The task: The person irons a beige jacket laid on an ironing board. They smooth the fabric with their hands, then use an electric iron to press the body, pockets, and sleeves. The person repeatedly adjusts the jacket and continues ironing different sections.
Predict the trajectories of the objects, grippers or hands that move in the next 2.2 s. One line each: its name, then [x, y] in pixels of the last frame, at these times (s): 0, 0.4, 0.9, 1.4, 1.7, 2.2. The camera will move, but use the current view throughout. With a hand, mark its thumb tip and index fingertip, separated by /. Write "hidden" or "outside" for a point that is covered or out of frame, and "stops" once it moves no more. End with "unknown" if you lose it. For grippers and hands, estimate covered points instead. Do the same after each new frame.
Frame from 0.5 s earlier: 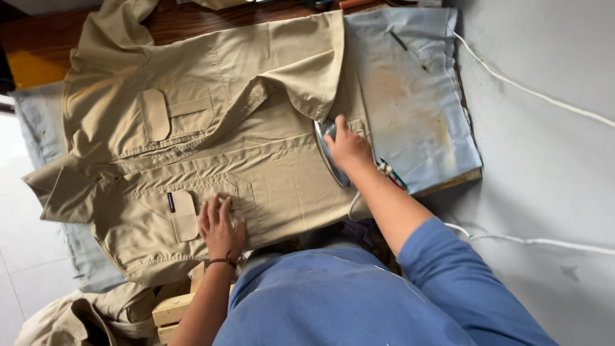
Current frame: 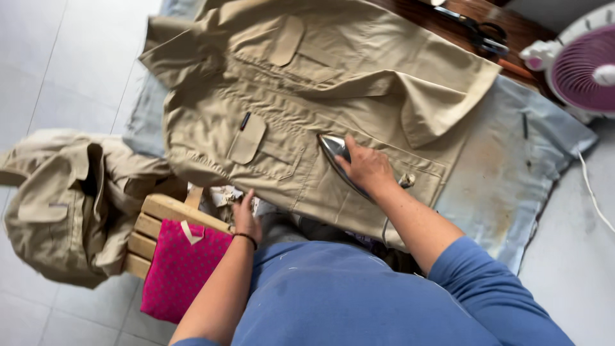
electric iron: [348, 165] [318, 183] [298, 195] [294, 182] [254, 151] [213, 125]
left hand: [253, 184]/[244, 191] [262, 200]/[260, 200] [260, 203]/[259, 203] [228, 194]/[211, 196] [191, 168]/[183, 169] [183, 164]/[186, 168]
right hand: [337, 158]/[349, 147] [310, 187]/[318, 171] [290, 205]/[290, 190] [286, 181]/[294, 167] [245, 154]/[251, 140] [205, 128]/[208, 113]

